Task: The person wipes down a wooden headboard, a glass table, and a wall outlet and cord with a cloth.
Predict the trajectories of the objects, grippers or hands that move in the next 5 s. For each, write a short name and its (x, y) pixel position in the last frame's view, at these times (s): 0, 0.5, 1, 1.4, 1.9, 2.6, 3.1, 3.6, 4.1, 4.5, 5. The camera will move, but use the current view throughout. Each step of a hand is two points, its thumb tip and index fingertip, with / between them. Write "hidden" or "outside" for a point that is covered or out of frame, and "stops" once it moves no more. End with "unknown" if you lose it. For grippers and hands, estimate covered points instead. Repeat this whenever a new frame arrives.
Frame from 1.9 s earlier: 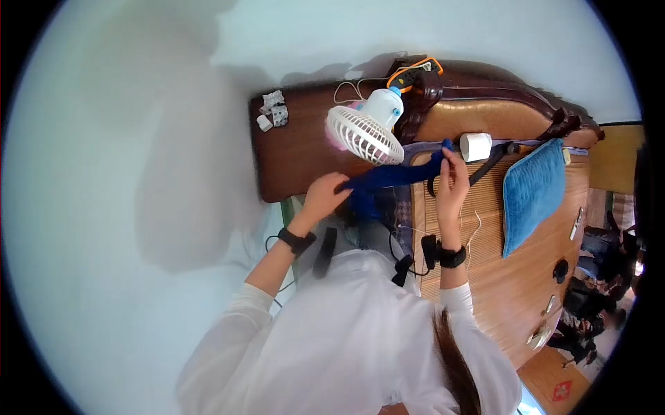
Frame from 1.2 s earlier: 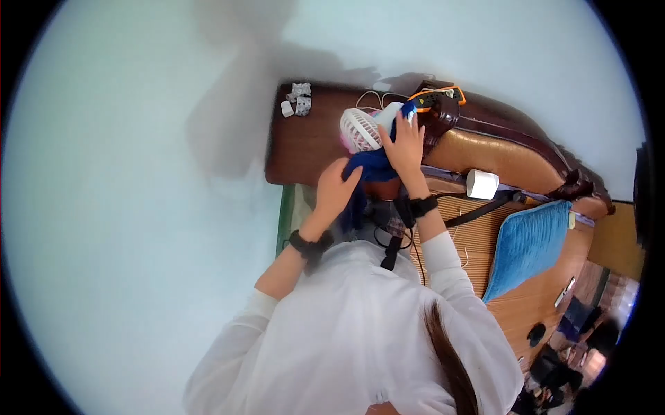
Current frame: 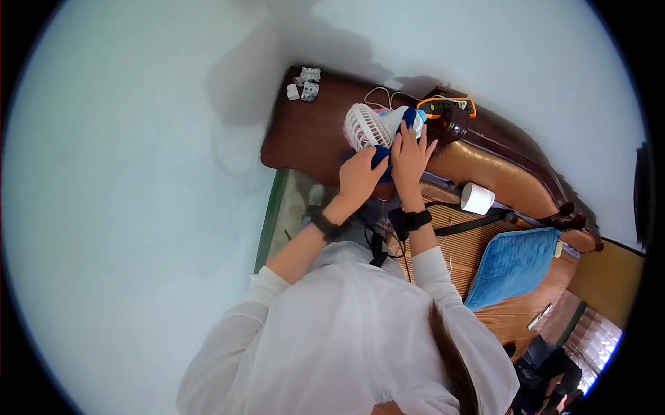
dark blue cloth: (383, 159) (381, 162) (375, 156) (365, 159) (366, 145) (368, 145) (365, 144) (364, 147) (360, 147) (362, 145) (346, 158)
left hand: (387, 159)/(375, 158) (376, 152)/(368, 151) (371, 149)/(364, 142) (357, 146)/(353, 143) (354, 129)/(349, 120) (355, 137)/(352, 124) (353, 132)/(351, 126) (352, 137)/(347, 130) (344, 142)/(340, 134) (349, 135)/(341, 125) (344, 160)/(341, 151)
right hand: (400, 136)/(405, 125) (396, 136)/(405, 116) (387, 138)/(391, 117) (374, 134)/(379, 122) (373, 151)/(389, 127) (369, 154)/(386, 127) (368, 153)/(383, 124) (365, 152)/(382, 125) (367, 152)/(385, 124) (366, 155)/(384, 127) (352, 148)/(353, 117)

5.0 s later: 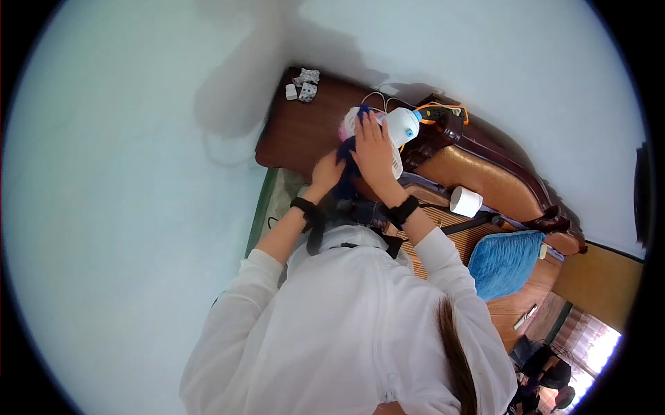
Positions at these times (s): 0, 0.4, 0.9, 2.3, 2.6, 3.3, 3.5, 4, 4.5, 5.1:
dark blue cloth: (348, 158) (329, 171) (323, 169) (313, 116) (308, 132) (307, 130) (306, 127) (309, 132) (307, 125) (286, 139)
left hand: (344, 160)/(341, 151) (325, 167)/(320, 160) (316, 166)/(314, 154) (312, 130)/(320, 119) (306, 150)/(310, 139) (307, 155)/(307, 147) (312, 152)/(311, 137) (310, 162)/(311, 144) (307, 155)/(308, 136) (286, 168)/(282, 155)
right hand: (355, 148)/(360, 117) (333, 149)/(330, 134) (332, 171)/(337, 162) (315, 136)/(323, 119) (315, 142)/(322, 123) (309, 134)/(319, 114) (309, 121)/(321, 103) (311, 133)/(322, 115) (309, 126)/(323, 108) (284, 145)/(288, 121)

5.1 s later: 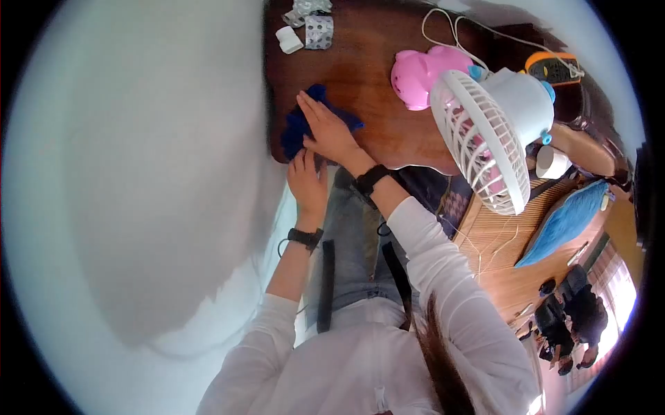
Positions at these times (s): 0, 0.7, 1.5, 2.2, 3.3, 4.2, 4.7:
dark blue cloth: (310, 121) (359, 136) (407, 154) (369, 157) (520, 307) (616, 293) (585, 189)
left hand: (325, 164)/(311, 148) (425, 175)/(435, 161) (393, 186)/(403, 174) (341, 208)/(339, 194) (495, 309)/(500, 311) (564, 323)/(569, 297) (581, 225)/(578, 204)
right hand: (310, 135)/(304, 95) (449, 171)/(459, 149) (410, 167)/(429, 150) (340, 179)/(336, 166) (536, 313)/(539, 302) unknown

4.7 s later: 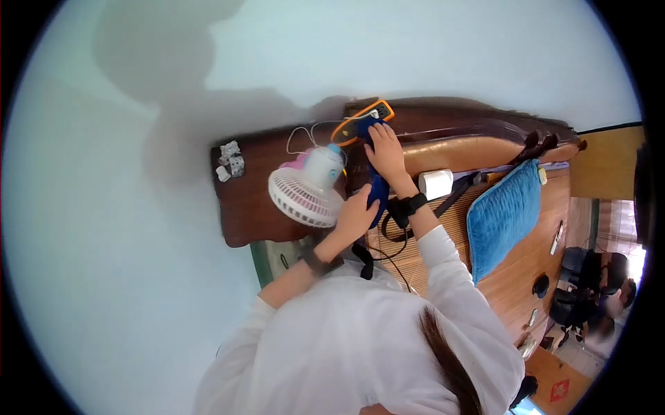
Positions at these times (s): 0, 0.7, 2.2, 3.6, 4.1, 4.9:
dark blue cloth: (376, 182) (448, 152) (439, 120) (467, 170) (436, 208) (327, 339)
left hand: (379, 203)/(371, 193) (424, 188)/(424, 174) (406, 140)/(414, 119) (432, 196)/(431, 168) (392, 218)/(391, 206) (277, 338)/(274, 333)
right hand: (371, 143)/(372, 131) (466, 126)/(472, 114) (482, 120)/(484, 119) (486, 193)/(484, 178) (478, 204)/(473, 183) (385, 335)/(377, 316)

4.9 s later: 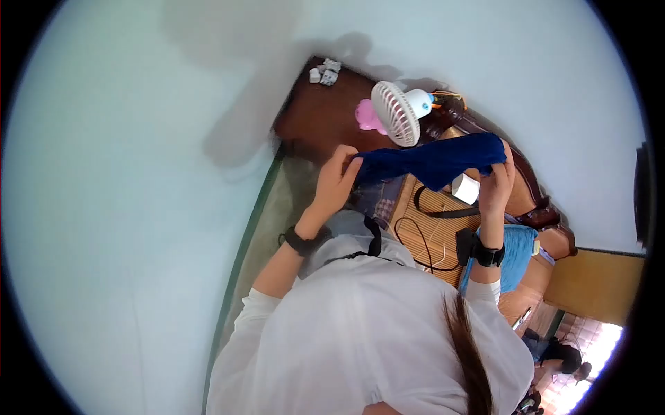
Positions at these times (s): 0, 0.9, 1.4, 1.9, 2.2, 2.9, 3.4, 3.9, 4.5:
dark blue cloth: (431, 162) (356, 227) (435, 164) (443, 123) (458, 120) (422, 159) (426, 140) (465, 140) (442, 134)
left hand: (358, 161)/(356, 157) (333, 219)/(342, 215) (422, 177)/(416, 175) (446, 138)/(438, 138) (454, 135)/(445, 133) (417, 174)/(409, 174) (430, 160)/(421, 156) (456, 148)/(451, 141) (438, 153)/(432, 144)
right hand: (493, 159)/(491, 137) (380, 222)/(373, 209) (464, 151)/(458, 150) (449, 105)/(458, 98) (466, 107)/(470, 101) (434, 154)/(437, 147) (434, 131)/(437, 134) (480, 141)/(477, 140) (454, 125)/(451, 128)

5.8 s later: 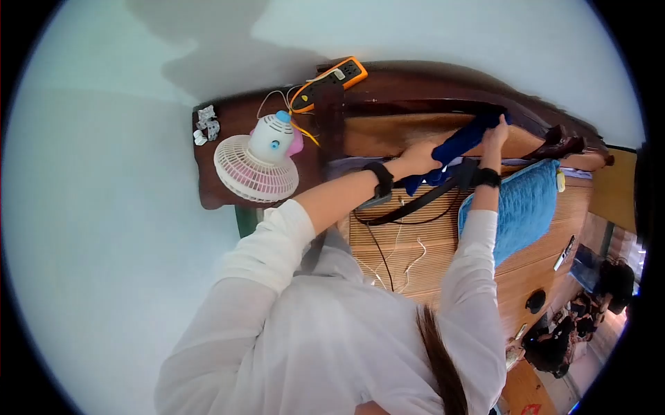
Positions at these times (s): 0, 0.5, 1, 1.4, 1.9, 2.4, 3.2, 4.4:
dark blue cloth: (460, 141) (478, 142) (375, 163) (325, 187) (322, 192) (326, 186) (324, 186) (342, 183)
left hand: (442, 166)/(439, 154) (446, 164)/(451, 153) (343, 203)/(346, 192) (304, 227)/(305, 217) (313, 229)/(317, 221) (316, 223)/(319, 209) (316, 223)/(321, 210) (324, 219)/(327, 204)
right hand: (503, 112)/(498, 110) (516, 119)/(509, 120) (402, 114)/(420, 112) (332, 154)/(345, 137) (331, 170)/(321, 156) (332, 160)/(329, 141) (329, 158)/(330, 140) (353, 145)/(358, 130)

